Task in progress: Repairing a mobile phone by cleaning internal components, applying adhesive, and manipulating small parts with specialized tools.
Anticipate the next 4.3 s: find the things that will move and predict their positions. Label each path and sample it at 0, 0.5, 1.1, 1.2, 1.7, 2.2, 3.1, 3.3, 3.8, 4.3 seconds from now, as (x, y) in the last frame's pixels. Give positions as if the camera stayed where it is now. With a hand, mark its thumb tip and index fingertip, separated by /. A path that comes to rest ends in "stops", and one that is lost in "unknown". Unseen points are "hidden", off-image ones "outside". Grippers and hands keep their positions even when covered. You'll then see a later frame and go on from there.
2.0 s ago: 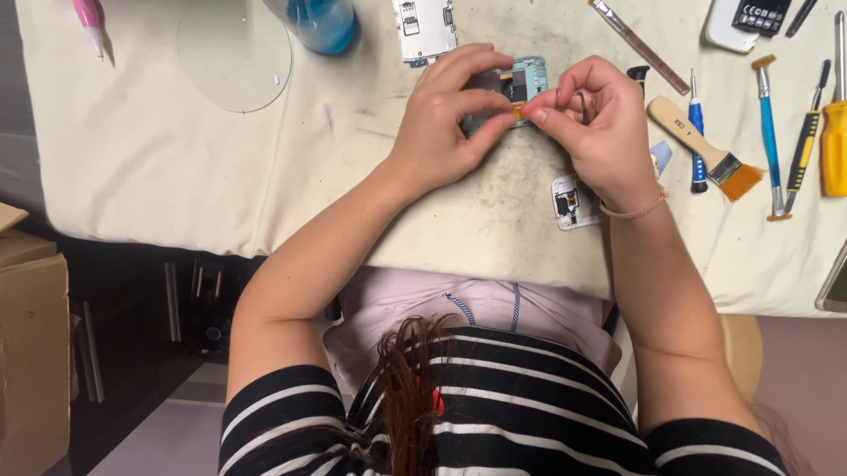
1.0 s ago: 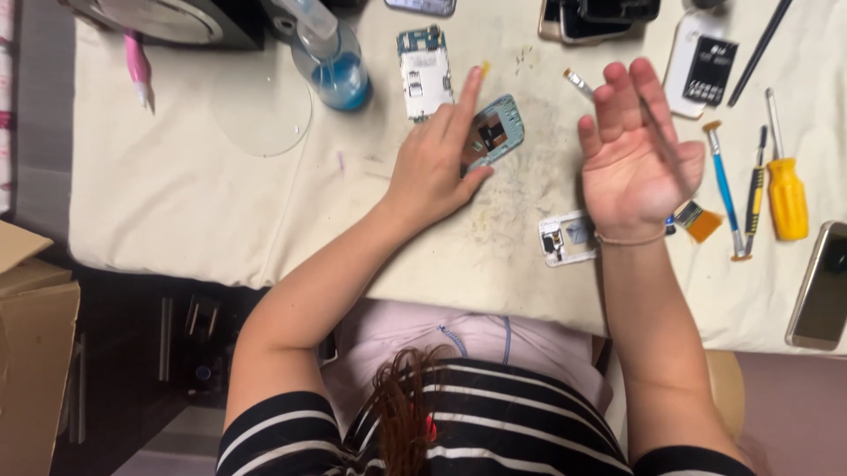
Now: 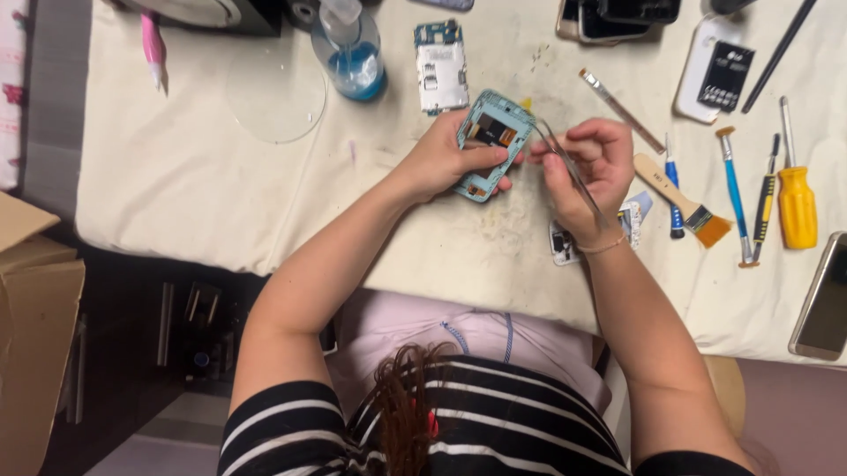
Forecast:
curved metal tweezers: (569, 169) (566, 179) (567, 184) (564, 183) (563, 183) (561, 181) (561, 187) stops
right hand: (545, 155)/(577, 135) (528, 164)/(543, 158) (530, 162)/(545, 169) (532, 166)/(546, 164) (527, 162)/(540, 166) (520, 165)/(537, 165) (517, 166)/(534, 168) (524, 164)/(539, 167) (527, 164)/(543, 169) (527, 166)/(545, 171)

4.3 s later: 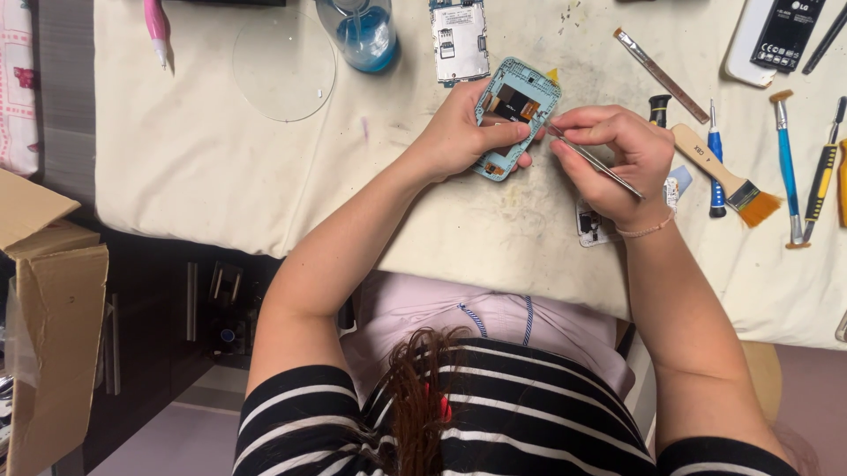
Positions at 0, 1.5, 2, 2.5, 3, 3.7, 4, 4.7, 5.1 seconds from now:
light blue phone chassis: (513, 119) (515, 121) (514, 121) (511, 116) (496, 103) (507, 108) stops
curved metal tweezers: (597, 163) (591, 155) (595, 159) (636, 159) (607, 75) stops
thin clear-handled brush: (662, 75) (662, 75) (662, 75) (662, 75) (660, 68) (618, 121) (591, 157) (589, 156) (584, 159)
left hand: (532, 130)/(535, 111) (533, 133)/(536, 117) (532, 133)/(538, 112) (532, 126)/(532, 110) (521, 86)/(522, 92) (529, 120)/(526, 101) (529, 122)/(528, 99) (529, 123)/(528, 102) (531, 124)/(530, 106)
right hand: (554, 139)/(574, 144) (553, 135)/(570, 140) (556, 136)/(571, 141) (593, 122)/(602, 127) (666, 66)/(675, 48) (605, 105)/(626, 92) (566, 134)/(564, 125) (569, 136)/(559, 126) (562, 138)/(550, 128)

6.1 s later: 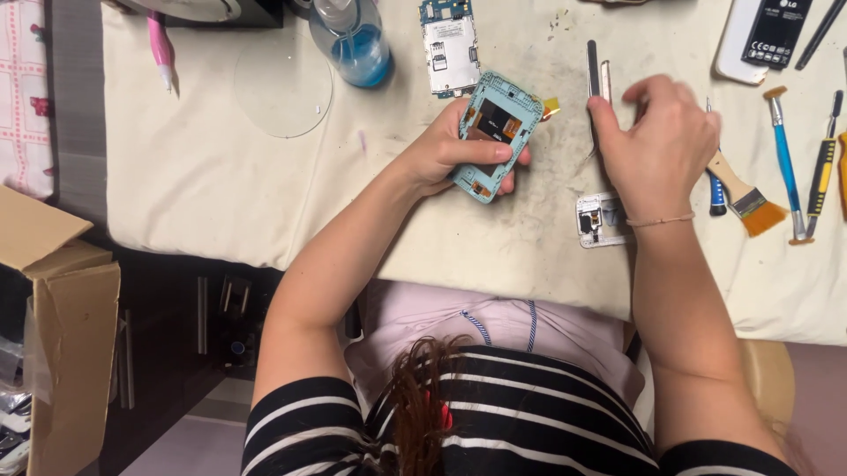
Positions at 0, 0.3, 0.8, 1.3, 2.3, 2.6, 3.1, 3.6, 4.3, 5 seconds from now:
light blue phone chassis: (495, 138) (505, 145) (507, 125) (515, 132) (515, 133) (516, 133) (516, 133) (518, 131) (520, 136) (527, 140)
small piece of amber tape: (551, 104) (558, 121) (541, 124) (532, 122) (531, 122) (531, 123) (532, 121) (532, 120) (535, 122) (541, 124)
left hand: (510, 156)/(529, 129) (522, 164)/(540, 144) (523, 126)/(529, 120) (522, 132)/(527, 139) (525, 124)/(525, 146) (526, 124)/(523, 149) (524, 124)/(525, 146) (522, 129)/(523, 134) (523, 128)/(527, 135) (517, 127)/(515, 146)
right hand: (598, 98)/(629, 103) (567, 119)/(569, 117) (544, 129)/(548, 127) (538, 127)/(543, 122) (536, 130)/(541, 125) (537, 130)/(544, 125) (535, 131)/(543, 126) (536, 129)/(544, 129) (539, 129)/(553, 101) (532, 130)/(537, 107)

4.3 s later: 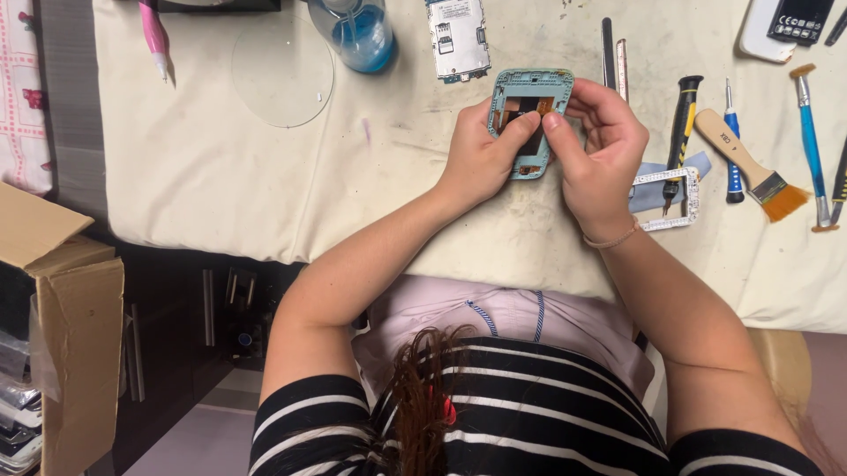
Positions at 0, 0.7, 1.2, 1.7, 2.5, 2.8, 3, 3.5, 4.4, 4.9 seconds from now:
light blue phone chassis: (529, 122) (536, 125) (526, 124) (533, 126) (530, 128) (538, 125) (554, 88) (521, 134) (533, 169) (533, 169)
small piece of amber tape: (545, 107) (551, 108) (544, 106) hidden hidden hidden hidden (511, 164) (517, 186) (517, 186)
blue double-ended brush: (813, 148) (813, 148) (813, 148) (813, 148) (813, 148) (813, 148) (813, 148) (813, 148) (817, 125) (745, 109)
left hand: (532, 113)/(536, 121) (525, 112)/(523, 132) (495, 106)/(537, 113) (507, 115)/(546, 142) (494, 110)/(545, 111) (536, 143)/(552, 114) (526, 92)/(503, 61) (527, 102)/(525, 59) (541, 112)/(533, 94) (624, 94)/(622, 3)
right hand: (549, 114)/(564, 83) (542, 115)/(547, 91) (568, 88)/(545, 102) (554, 103)/(550, 101) (552, 103)/(547, 100) (551, 104)/(559, 105) (575, 101)/(628, 76) (636, 70)/(657, 58) (778, 103)/(809, 88) (713, 29)/(712, 16)

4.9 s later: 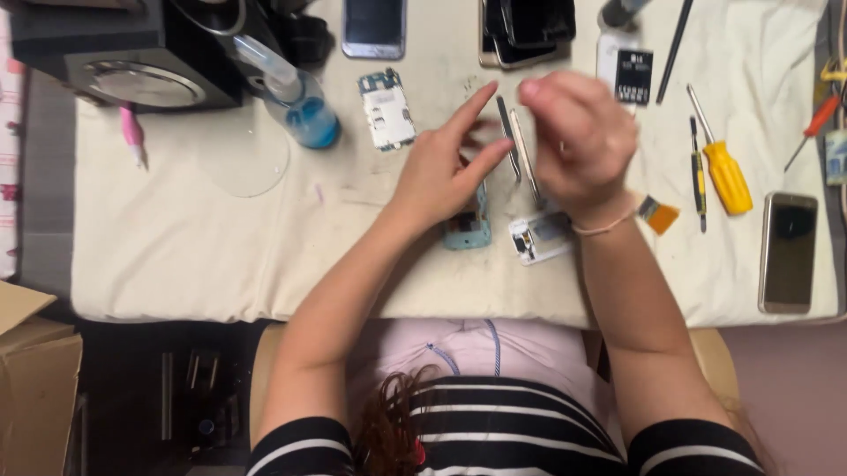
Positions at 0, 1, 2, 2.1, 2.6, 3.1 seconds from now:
blue double-ended brush: (605, 149) (415, 119) (454, 144) stops
needle-tip squeeze bottle with black wrap: (619, 12) outside (600, 25) (592, 30) (585, 36) (595, 41)
left hand: (510, 143)/(497, 84) (423, 113)/(418, 68) (470, 151)/(466, 125) (470, 151)/(466, 125) (467, 150)/(466, 125) (463, 148)/(460, 124)
right hand: (542, 94)/(532, 86) outside (544, 63)/(596, 7) (537, 63)/(584, 15) (526, 74)/(577, 15) (571, 65)/(593, 13)

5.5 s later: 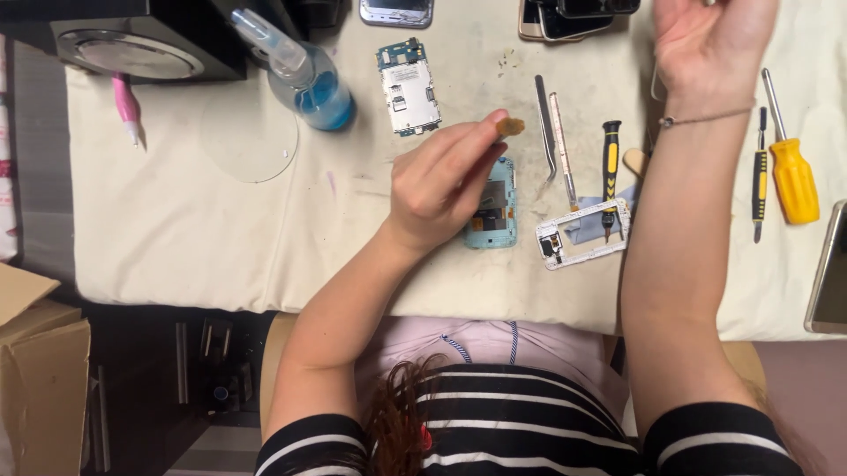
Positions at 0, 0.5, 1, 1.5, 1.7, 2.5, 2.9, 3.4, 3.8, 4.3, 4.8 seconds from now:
light blue phone chassis: (492, 204) (492, 204) (492, 204) (490, 201) (502, 199) (486, 170) (490, 172) (485, 175) (479, 170) (481, 173) (489, 176)
small piece of amber tape: (476, 223) (476, 223) (476, 223) (477, 222) (476, 218) (472, 198) (475, 200) (475, 204) (470, 198) (473, 203) (478, 204)
blue double-ended brush: (490, 143) (481, 138) (461, 126) (594, 143) (607, 167) (591, 185) (597, 191) (593, 192) (588, 190) (566, 202) (563, 213)
left hand: (494, 144)/(492, 123) (488, 137)/(483, 117) (420, 99)/(401, 76) (485, 202)/(470, 158) (497, 200)/(502, 168) (459, 109)/(530, 122) (471, 122)/(528, 130) (464, 130)/(511, 128) (451, 121)/(502, 120) (454, 125)/(509, 127) (456, 115)/(518, 131)

